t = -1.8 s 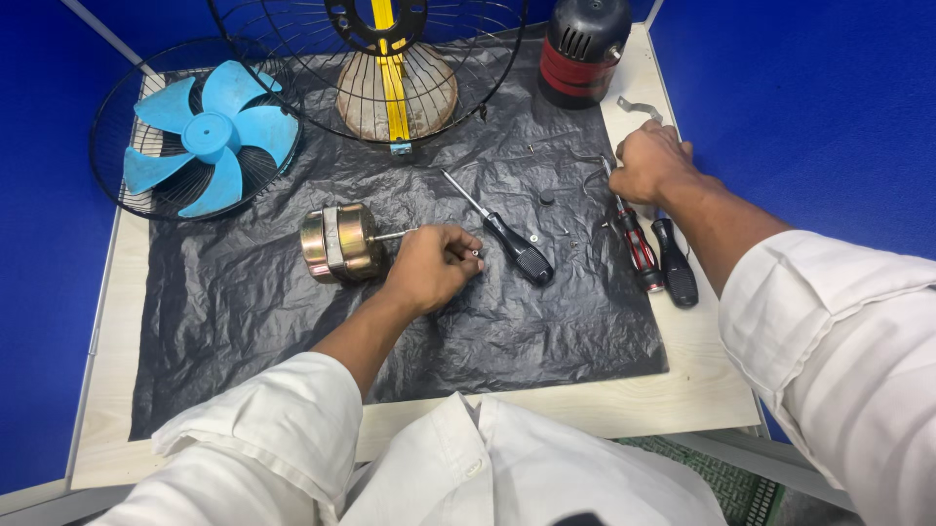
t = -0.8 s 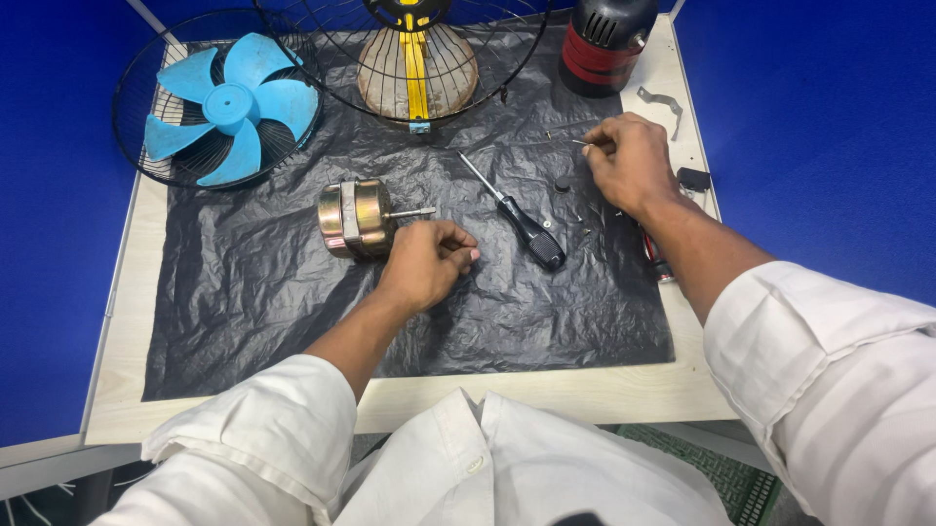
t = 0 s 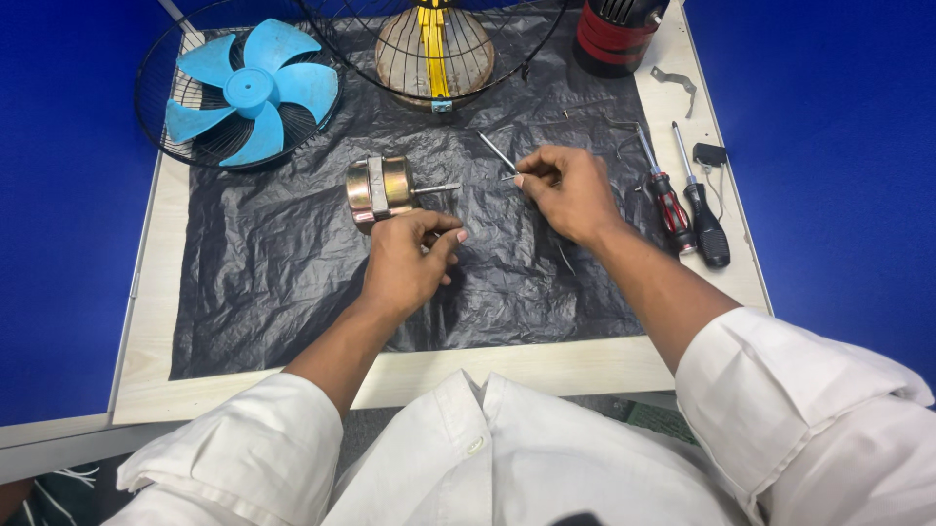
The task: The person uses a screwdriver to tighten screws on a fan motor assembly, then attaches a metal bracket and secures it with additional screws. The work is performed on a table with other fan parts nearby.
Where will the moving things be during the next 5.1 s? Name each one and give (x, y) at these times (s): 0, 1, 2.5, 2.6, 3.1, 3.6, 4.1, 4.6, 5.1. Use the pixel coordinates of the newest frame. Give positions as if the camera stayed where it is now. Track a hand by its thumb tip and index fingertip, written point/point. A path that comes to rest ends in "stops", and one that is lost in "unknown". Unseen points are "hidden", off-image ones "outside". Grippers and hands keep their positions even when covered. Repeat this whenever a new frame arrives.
black-handled flat screwdriver: (509, 164) (509, 164) (509, 164) (509, 164) (509, 164) (509, 164) (520, 187) (533, 190) (495, 220)
long thin metal screw: (509, 175) (411, 203) (388, 214) (389, 214) (388, 211) (389, 210) hidden hidden hidden
left hand: (462, 234)/(462, 227) (371, 213)/(366, 216) (374, 220)/(367, 222) (375, 218)/(368, 219) (377, 217)/(370, 214) (387, 218)/(374, 212) stops
right hand: (517, 180)/(520, 170) (427, 205)/(433, 203) (403, 215)/(409, 211) (402, 216)/(407, 212) (402, 220)/(405, 215) (409, 221)/(406, 214) (509, 209)/(517, 184) (551, 209)/(557, 187) (531, 237)/(526, 225)

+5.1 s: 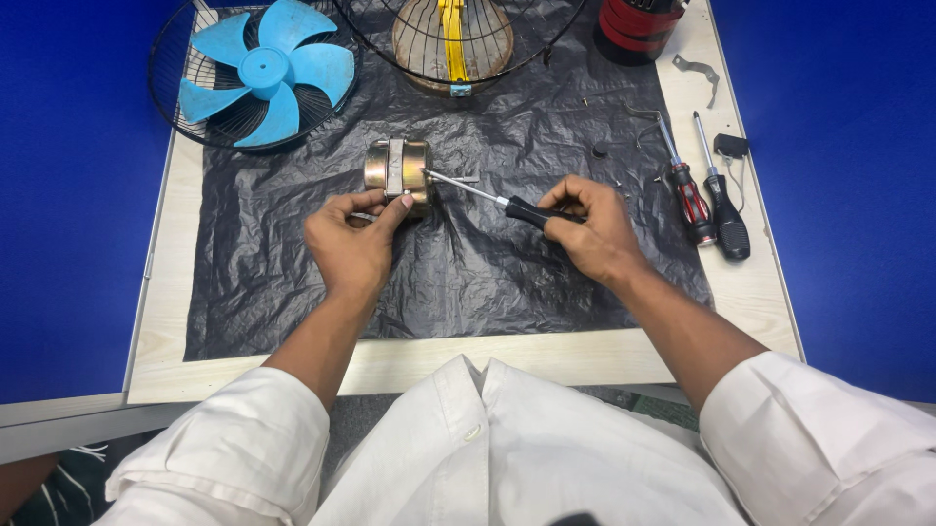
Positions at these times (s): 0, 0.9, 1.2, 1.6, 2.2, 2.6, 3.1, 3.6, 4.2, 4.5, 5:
black-handled flat screwdriver: (516, 207) (511, 204) (510, 206) (508, 202) (510, 201) (510, 196) stops
left hand: (406, 203)/(386, 198) (405, 201)/(382, 196) (404, 202)/(383, 197) (403, 203)/(382, 198) (404, 204)/(380, 200) (405, 207)/(381, 204) (402, 209)/(379, 205) (402, 209)/(379, 205) (402, 211)/(379, 207) (401, 212)/(378, 207) (404, 212)/(371, 211)
right hand: (550, 226)/(545, 214) (547, 216)/(543, 195) (554, 200)/(547, 195) (557, 193)/(551, 190) (558, 180)/(556, 193) (560, 179)/(561, 180) (554, 177)/(558, 181) (561, 167)/(556, 184) (555, 170)/(558, 177) stops

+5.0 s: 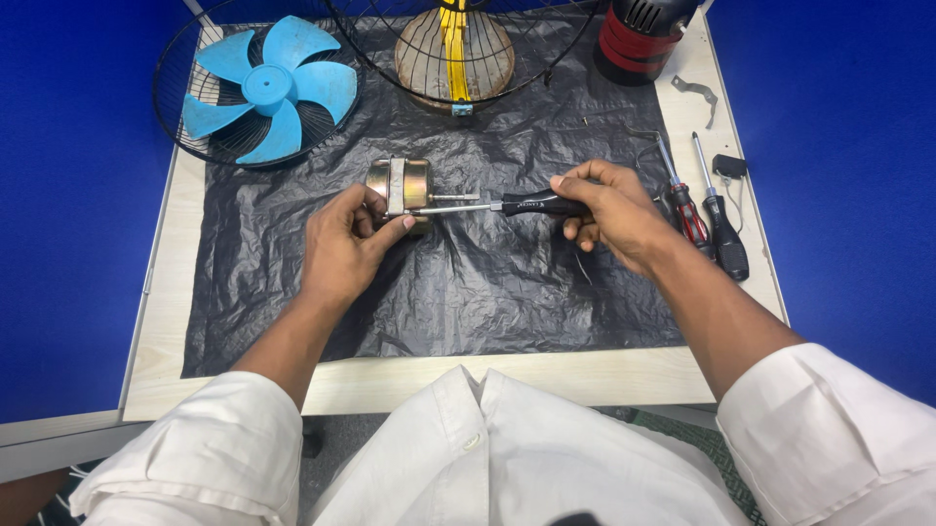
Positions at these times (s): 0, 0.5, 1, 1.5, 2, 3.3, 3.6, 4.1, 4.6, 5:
left hand: (409, 224)/(377, 222) (409, 224)/(377, 218) (408, 217)/(383, 209) (411, 215)/(388, 213) (411, 219)/(383, 215) (412, 211)/(391, 207) stops
right hand: (556, 185)/(561, 190) (557, 196)/(558, 198) (550, 221)/(544, 209) (557, 216)/(551, 208) (561, 210)/(559, 198) (557, 200)/(552, 220) (561, 207)/(555, 205) (566, 190)/(555, 217) (564, 191)/(556, 218) (568, 198)/(556, 212)

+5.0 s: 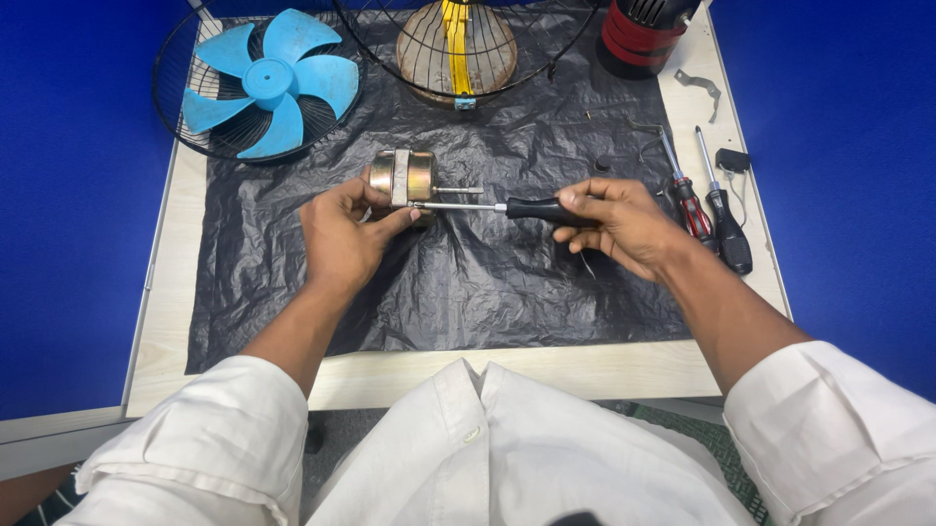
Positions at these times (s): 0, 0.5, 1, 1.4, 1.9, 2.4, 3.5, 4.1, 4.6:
right hand: (568, 192)/(556, 207) (563, 192)/(556, 207) (559, 216)/(552, 207) (560, 195)/(555, 211) (562, 190)/(559, 205) stops

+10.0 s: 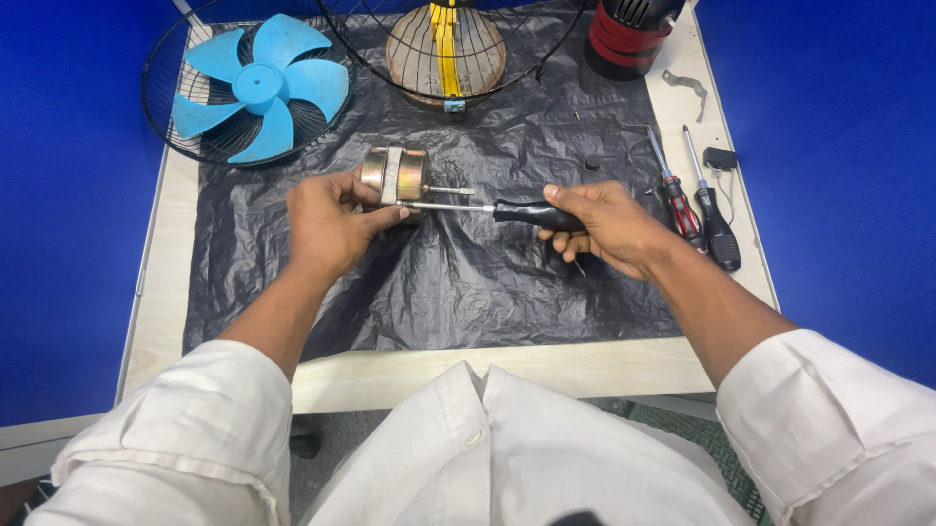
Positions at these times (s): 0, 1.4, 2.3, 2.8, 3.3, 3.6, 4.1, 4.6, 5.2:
right hand: (548, 192)/(543, 221) (552, 194)/(548, 199) (550, 194)/(545, 201) (547, 200)/(544, 205) (551, 189)/(544, 195) (548, 189)/(540, 218) (553, 195)/(540, 223) (548, 197)/(544, 228) (550, 202)/(547, 213)

